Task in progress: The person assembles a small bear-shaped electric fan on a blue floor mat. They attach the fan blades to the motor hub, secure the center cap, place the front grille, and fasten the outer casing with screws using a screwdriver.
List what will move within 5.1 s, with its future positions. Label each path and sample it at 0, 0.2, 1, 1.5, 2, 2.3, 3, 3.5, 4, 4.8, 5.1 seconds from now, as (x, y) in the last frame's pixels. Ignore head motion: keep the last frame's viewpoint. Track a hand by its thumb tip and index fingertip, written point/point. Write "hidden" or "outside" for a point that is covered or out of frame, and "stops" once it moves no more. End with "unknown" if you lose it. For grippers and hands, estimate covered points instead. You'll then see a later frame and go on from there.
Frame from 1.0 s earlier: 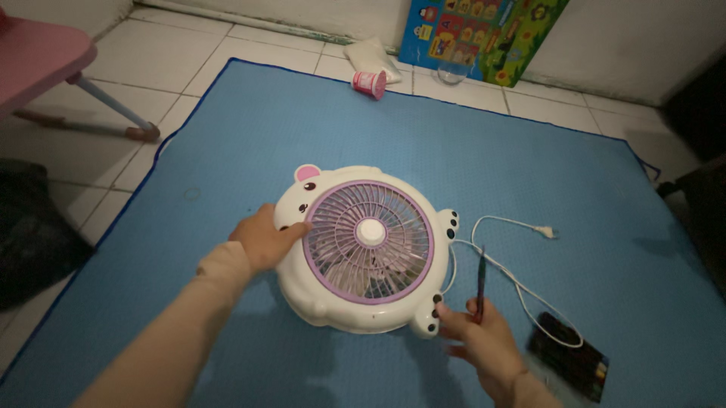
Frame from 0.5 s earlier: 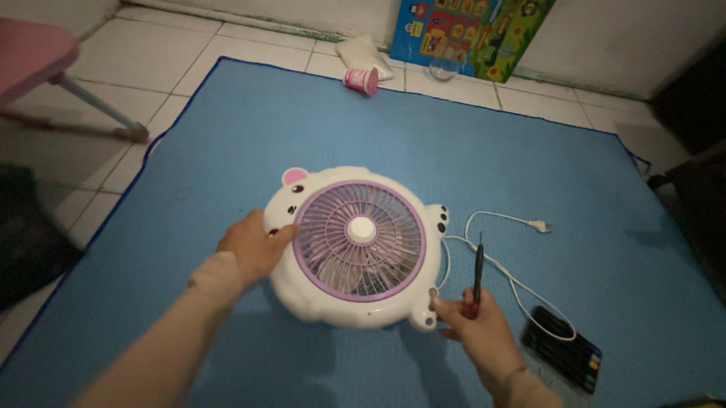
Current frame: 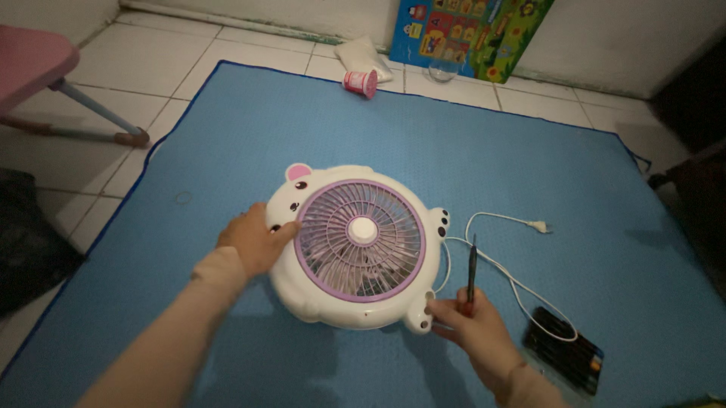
white bear-shaped fan front cover with purple grille: (360, 239) (356, 234) (350, 167) (374, 222) (359, 232) stops
black screwdriver with red end: (472, 275) (481, 268) (517, 202) (454, 274) (447, 268) (449, 276) (485, 262) (510, 252) (510, 251) (499, 263) (500, 264)
small black plastic paw-pad insert: (427, 312) (423, 308) (450, 242) hidden hidden hidden (350, 295) (458, 269) (453, 280) (440, 300) (449, 291)
left hand: (296, 227)/(268, 223) (293, 222)/(262, 215) (270, 185)/(255, 153) (322, 289)/(323, 279) (423, 316)/(418, 308) (422, 321)/(417, 308) (343, 307)/(341, 289) (454, 288)/(444, 276) (441, 286)/(444, 278) (437, 294)/(456, 294) (441, 296)/(456, 289)
right hand: (435, 299)/(456, 301) (439, 287)/(461, 292) (448, 253)/(479, 239) (455, 270)/(453, 261) (445, 279)/(442, 258) (442, 284)/(441, 260) (451, 299)/(477, 277) (473, 277)/(484, 277) (476, 273)/(487, 275) (463, 296)/(478, 289) (466, 293)/(479, 288)

